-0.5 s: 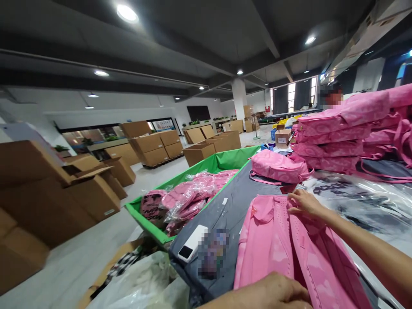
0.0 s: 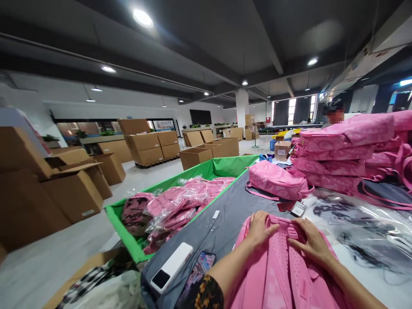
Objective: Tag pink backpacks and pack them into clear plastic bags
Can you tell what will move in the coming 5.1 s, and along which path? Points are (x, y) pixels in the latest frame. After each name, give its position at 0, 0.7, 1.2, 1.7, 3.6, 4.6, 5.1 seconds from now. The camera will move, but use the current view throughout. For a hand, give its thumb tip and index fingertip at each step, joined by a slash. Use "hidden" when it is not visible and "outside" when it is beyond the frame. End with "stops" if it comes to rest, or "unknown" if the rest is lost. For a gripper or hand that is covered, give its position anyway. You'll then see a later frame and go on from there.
pink backpack: (283, 270) outside outside outside outside outside outside
clear plastic bag: hidden hidden hidden hidden hidden outside (354, 304)
left hand: (276, 225)/(272, 222) (278, 251)/(273, 242) (316, 300)/(296, 256) (286, 266)/(290, 261) (303, 304)/(292, 262) (306, 308)/(292, 264) outside
right hand: (288, 239)/(290, 224) (287, 256)/(293, 245) (288, 244)/(292, 240) (297, 301)/(288, 275) (306, 275)/(299, 268) outside (349, 272)/(337, 259)

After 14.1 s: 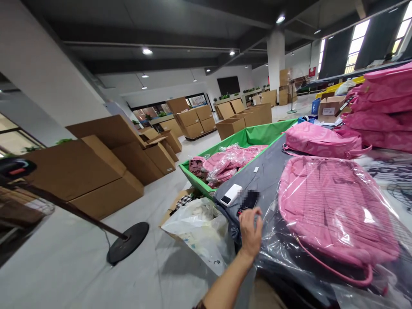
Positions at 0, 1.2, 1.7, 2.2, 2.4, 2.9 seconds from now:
clear plastic bag: (332, 219) (332, 219) (332, 219) (320, 226) (315, 229) (310, 228)
left hand: (261, 223)/(264, 213) (237, 212)/(239, 205) (250, 210)/(249, 200) outside/(338, 284) (337, 298)/(338, 278) (345, 300)/(352, 302)

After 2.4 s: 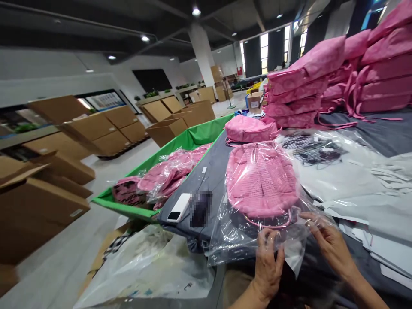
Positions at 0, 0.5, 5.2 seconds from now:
clear plastic bag: (259, 202) (258, 202) (272, 194)
left hand: (277, 245)/(276, 230) (281, 242)/(286, 240) (217, 241)/(223, 248)
right hand: (306, 221)/(299, 217) (306, 230)/(307, 216) unknown

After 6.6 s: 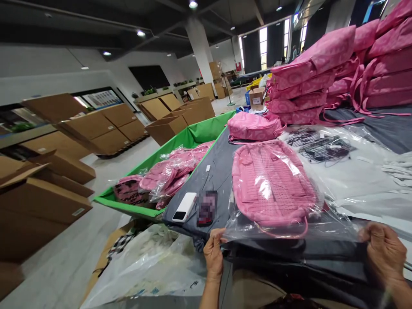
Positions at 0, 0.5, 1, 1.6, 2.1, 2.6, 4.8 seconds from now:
pink backpack: (272, 183) (273, 184) (273, 184) (271, 184) (263, 184) (264, 186) (275, 185)
left hand: (218, 233)/(225, 233) (272, 224)/(264, 210) (273, 221)/(271, 225) (272, 214)/(268, 221) (275, 214)/(264, 220) (274, 215)/(263, 220) (249, 212)/(249, 215)
right hand: (370, 219)/(365, 229) (353, 209)/(350, 217) (356, 211)/(349, 219) (396, 256)/(389, 239) outside outside unknown

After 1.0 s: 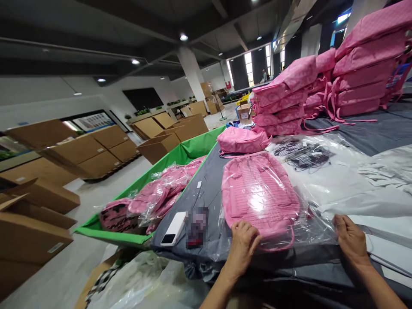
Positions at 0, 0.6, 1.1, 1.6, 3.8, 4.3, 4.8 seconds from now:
pink backpack: (259, 196) (258, 196) (251, 196) (252, 198) (262, 196) (262, 196) (259, 193)
clear plastic bag: (265, 203) (261, 204) (255, 203) (256, 205) (267, 202) (266, 203) (262, 199)
left hand: (261, 234)/(259, 238) (261, 226)/(257, 234) (263, 226)/(254, 234) (262, 227)/(253, 234) (238, 226)/(238, 230) stops
right hand: (335, 215)/(333, 224) (371, 257)/(367, 240) outside outside unknown

